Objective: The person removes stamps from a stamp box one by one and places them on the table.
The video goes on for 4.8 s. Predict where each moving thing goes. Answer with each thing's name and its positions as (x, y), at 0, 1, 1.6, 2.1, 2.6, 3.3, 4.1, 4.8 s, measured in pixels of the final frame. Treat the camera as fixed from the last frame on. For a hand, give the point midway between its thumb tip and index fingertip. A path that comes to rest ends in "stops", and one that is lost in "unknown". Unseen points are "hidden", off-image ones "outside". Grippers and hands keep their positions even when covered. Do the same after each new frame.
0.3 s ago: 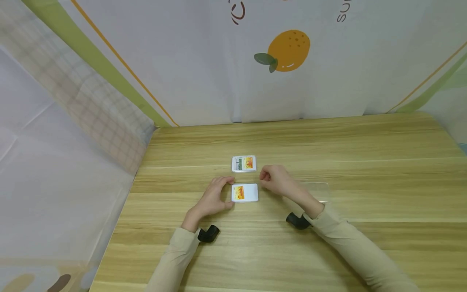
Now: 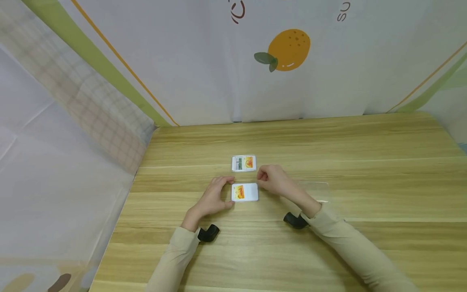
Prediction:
right hand: (255, 183) (246, 185) (241, 186) stops

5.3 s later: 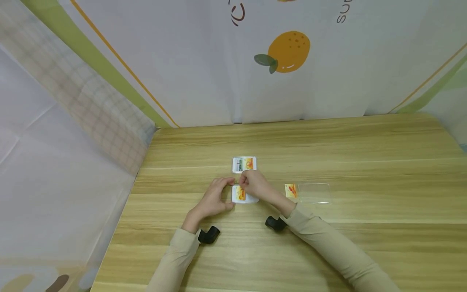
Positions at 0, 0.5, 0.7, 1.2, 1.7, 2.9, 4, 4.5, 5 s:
yellow and orange stamp: (240, 194) (241, 193) (241, 193) (243, 192) (245, 191) (253, 191) (260, 189) (265, 188) (268, 188)
right hand: (239, 187) (239, 186) (240, 186) (242, 185) (244, 184) (252, 183) (259, 182) (264, 181) (267, 181)

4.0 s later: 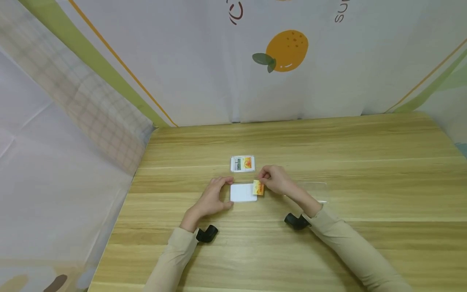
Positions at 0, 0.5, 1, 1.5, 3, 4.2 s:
yellow and orange stamp: (258, 188) (263, 187) (266, 187) (269, 188) (271, 191) (272, 191)
right hand: (258, 181) (262, 180) (265, 181) (268, 181) stops

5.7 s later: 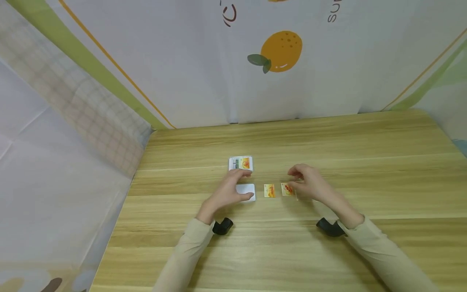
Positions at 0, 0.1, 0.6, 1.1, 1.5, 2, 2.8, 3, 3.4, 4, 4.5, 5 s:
left hand: (248, 184) (251, 184) (262, 183) (275, 184) (283, 184) (294, 184) (299, 189) (298, 189) (296, 191) (297, 191) (296, 188) (294, 186)
right hand: (286, 180) (288, 180) (296, 179) (305, 181) (309, 183) (314, 186) (318, 190) (318, 190) (317, 190) (317, 191) (317, 191) (316, 187)

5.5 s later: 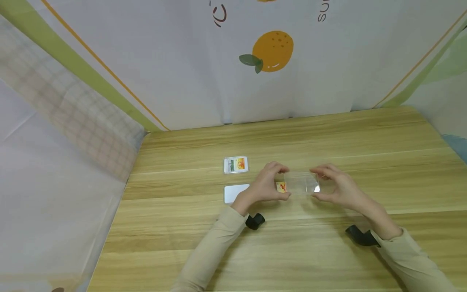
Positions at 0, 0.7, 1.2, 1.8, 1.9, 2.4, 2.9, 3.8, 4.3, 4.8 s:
clear plastic box lid: (298, 183) (292, 184) (286, 183) (281, 183) (280, 184) (275, 184) (270, 186) (256, 187) (248, 188) (241, 190)
left hand: (286, 183) (278, 184) (273, 185) (266, 185) (265, 185) (261, 186) (255, 186) (242, 189) (235, 192) (228, 193)
right hand: (309, 184) (301, 184) (295, 184) (289, 184) (288, 184) (283, 184) (278, 184) (264, 186) (256, 188) (249, 191)

